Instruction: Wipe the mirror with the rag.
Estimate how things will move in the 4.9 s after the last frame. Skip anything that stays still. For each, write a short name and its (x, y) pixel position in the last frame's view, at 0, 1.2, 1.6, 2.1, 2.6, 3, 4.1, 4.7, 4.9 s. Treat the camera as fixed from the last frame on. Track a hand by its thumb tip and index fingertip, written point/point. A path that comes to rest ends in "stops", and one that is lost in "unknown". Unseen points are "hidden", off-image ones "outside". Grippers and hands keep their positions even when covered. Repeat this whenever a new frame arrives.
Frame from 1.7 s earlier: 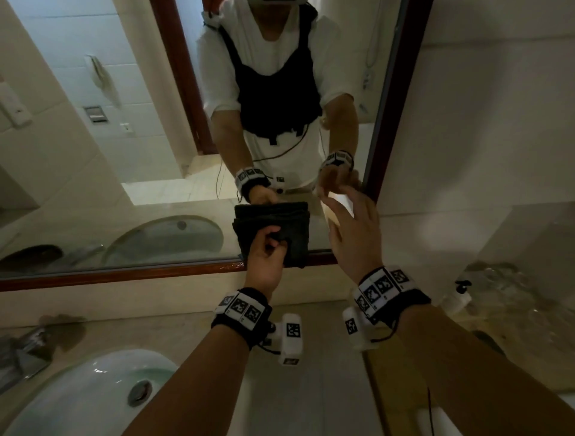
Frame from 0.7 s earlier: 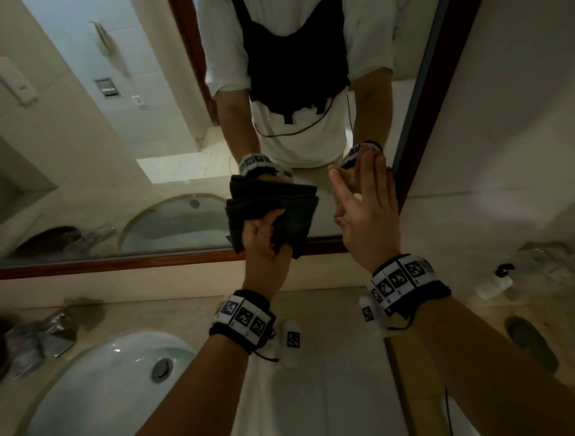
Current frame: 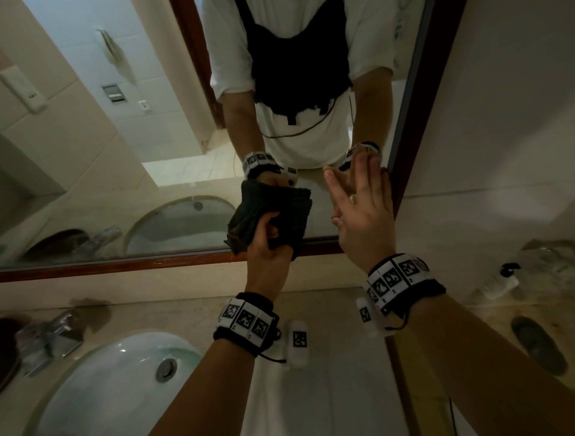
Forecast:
dark folded rag: (270, 221) (277, 226) (266, 228) (201, 235) (243, 229) (199, 223) (198, 222) (142, 230) (147, 231)
left hand: (286, 247)/(280, 216) (292, 246)/(285, 214) (280, 248)/(272, 218) (222, 252)/(205, 226) (254, 243)/(248, 218) (215, 236)/(204, 209) (223, 245)/(202, 215) (171, 249)/(144, 221) (178, 248)/(145, 219)
right hand: (340, 214)/(332, 167) (336, 215)/(332, 167) (337, 218)/(334, 168) (335, 215)/(332, 168) (335, 216)/(336, 168) (335, 215)/(335, 168) (264, 215)/(263, 164) stops

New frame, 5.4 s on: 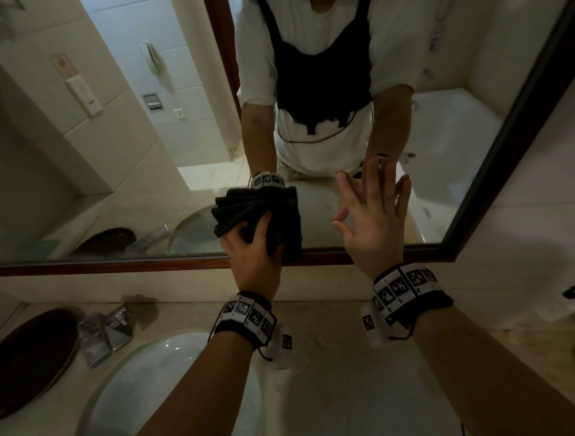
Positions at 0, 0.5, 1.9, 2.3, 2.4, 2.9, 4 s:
dark folded rag: (259, 222) (192, 228) (188, 223) (243, 226) (219, 227) (236, 229) (127, 236)
left hand: (281, 247)/(265, 213) (219, 249)/(192, 218) (214, 240)/(187, 213) (269, 243)/(250, 220) (246, 246)/(223, 221) (261, 247)/(243, 221) (154, 250)/(128, 229)
right hand: (336, 218)/(343, 171) (335, 220)/(346, 170) (335, 219)/(345, 172) (336, 219)/(347, 174) (336, 218)/(348, 174) (335, 219)/(347, 173) (237, 234)/(237, 186)

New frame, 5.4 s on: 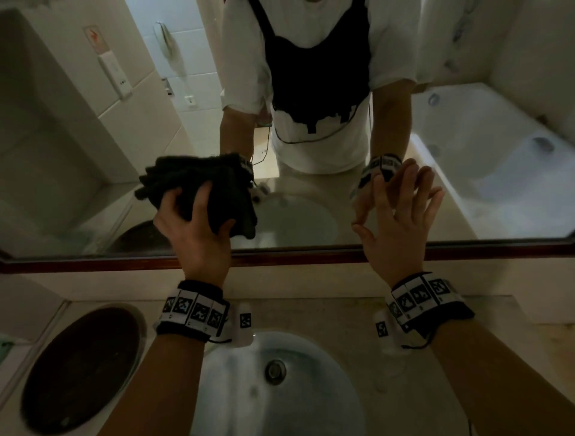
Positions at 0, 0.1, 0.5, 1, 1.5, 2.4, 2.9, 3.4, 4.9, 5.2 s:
dark folded rag: (199, 193) (216, 181) (248, 221) (226, 227) (275, 226) (213, 228) (213, 223) (167, 228) (122, 218) (105, 197)
left hand: (228, 223)/(204, 185) (246, 212)/(224, 171) (271, 241)/(257, 214) (252, 246)/(228, 220) (296, 245)/(284, 221) (243, 250)/(214, 220) (235, 251)/(222, 217) (193, 251)/(169, 222) (158, 235)/(116, 208) (147, 222)/(98, 185)
right hand: (354, 221)/(383, 172) (353, 221)/(382, 173) (354, 222)/(382, 176) (352, 221)/(381, 177) (352, 222)/(379, 178) (353, 223)/(379, 179) (299, 229)/(320, 183) (263, 225)/(273, 179) (281, 224)/(286, 185) (279, 226)/(284, 180)

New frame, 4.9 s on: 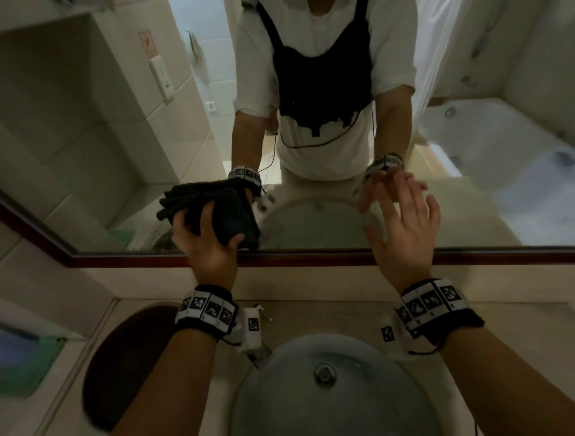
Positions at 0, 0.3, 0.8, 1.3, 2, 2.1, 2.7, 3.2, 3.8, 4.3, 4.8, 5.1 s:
dark folded rag: (211, 214) (203, 193) (300, 217) (224, 224) (235, 229) (225, 229) (239, 230) (211, 236) (144, 233) (109, 230) (158, 232) (104, 235)
left hand: (240, 233)/(208, 204) (234, 219)/(201, 181) (310, 240)/(306, 206) (254, 240)/(220, 218) (256, 245)/(231, 221) (247, 245)/(220, 222) (259, 249)/(246, 223) (217, 258)/(217, 227) (165, 249)/(141, 224) (145, 250)/(105, 220) (184, 254)/(160, 223) (136, 254)/(105, 225)
right hand: (368, 224)/(383, 186) (363, 227)/(379, 182) (369, 226)/(380, 182) (364, 227)/(378, 184) (361, 228)/(374, 188) (361, 228)/(372, 189) (344, 233)/(368, 190) (252, 238)/(254, 193) (240, 231)/(254, 195) stops

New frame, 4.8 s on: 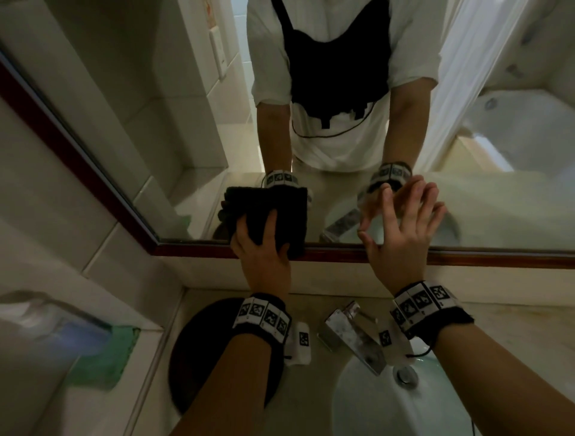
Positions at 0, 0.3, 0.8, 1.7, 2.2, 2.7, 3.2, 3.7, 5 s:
dark folded rag: (264, 220) (204, 221) (166, 218) (162, 214) (193, 170) (300, 199) (201, 213) (299, 220) (135, 161)
left hand: (286, 246)/(272, 211) (233, 244)/(210, 211) (202, 243)/(171, 208) (197, 235)/(160, 202) (224, 206)/(198, 154) (307, 231)/(307, 190) (238, 230)/(199, 202) (325, 245)/(306, 209) (161, 186)/(127, 144)
right hand: (361, 227)/(391, 187) (361, 226)/(390, 189) (360, 225)/(390, 190) (359, 229)/(387, 191) (395, 217)/(407, 185) (395, 206)/(427, 156) (390, 209)/(421, 161) (390, 218)/(415, 171) (337, 164)/(370, 59)

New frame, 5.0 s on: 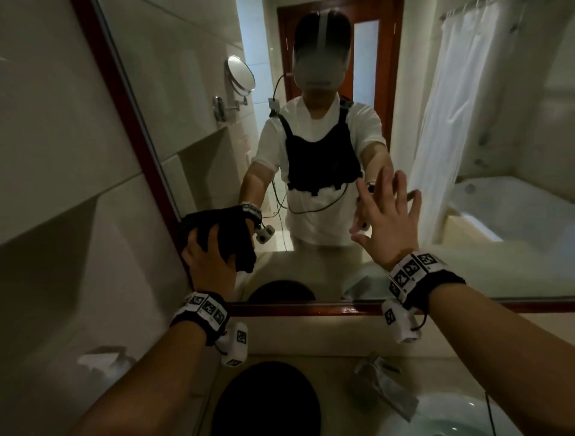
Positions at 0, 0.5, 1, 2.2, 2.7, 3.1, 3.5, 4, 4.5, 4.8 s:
dark folded rag: (218, 239) (217, 239) (204, 202) (286, 234) (222, 188) (285, 227) (236, 201) (216, 195) (207, 218) (200, 193)
left hand: (232, 255)/(215, 229) (237, 255)/(220, 225) (228, 220)/(211, 183) (305, 262)/(297, 221) (252, 209)/(224, 168) (302, 252)/(297, 211) (255, 220)/(243, 181) (241, 211)/(224, 174) (230, 241)/(218, 206) (227, 216)/(209, 177)
right hand: (351, 235)/(363, 180) (354, 236)/(367, 182) (355, 236)/(367, 183) (354, 233)/(366, 185) (355, 234)/(367, 186) (355, 234)/(367, 187) (356, 233)/(366, 187) (327, 198)/(333, 141) (329, 201)/(336, 145) (330, 200)/(336, 145)

